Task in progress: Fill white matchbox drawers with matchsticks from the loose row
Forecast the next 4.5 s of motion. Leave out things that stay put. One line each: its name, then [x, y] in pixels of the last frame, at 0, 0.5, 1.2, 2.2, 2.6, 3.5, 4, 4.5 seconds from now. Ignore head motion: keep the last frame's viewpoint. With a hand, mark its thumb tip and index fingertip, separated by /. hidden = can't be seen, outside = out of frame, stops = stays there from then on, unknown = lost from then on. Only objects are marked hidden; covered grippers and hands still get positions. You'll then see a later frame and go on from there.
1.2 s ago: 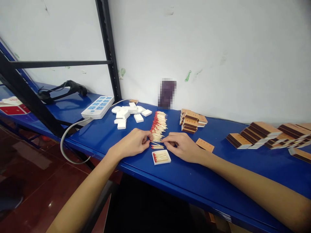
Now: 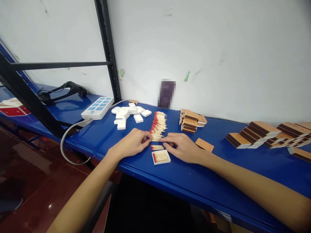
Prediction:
left hand: [151, 141]/[153, 143] [153, 143]/[152, 146] [152, 141]/[152, 143] [152, 141]/[154, 142] [153, 142]/[153, 144] [152, 141]/[151, 144] [155, 142]/[152, 144] [157, 145]/[154, 146]

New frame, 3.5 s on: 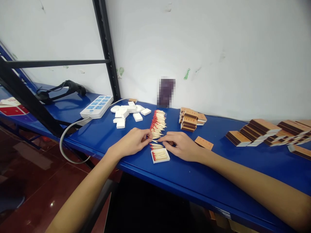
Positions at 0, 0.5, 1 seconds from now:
left hand: [151, 140]/[150, 142] [154, 140]/[151, 143] [156, 143]/[153, 145]

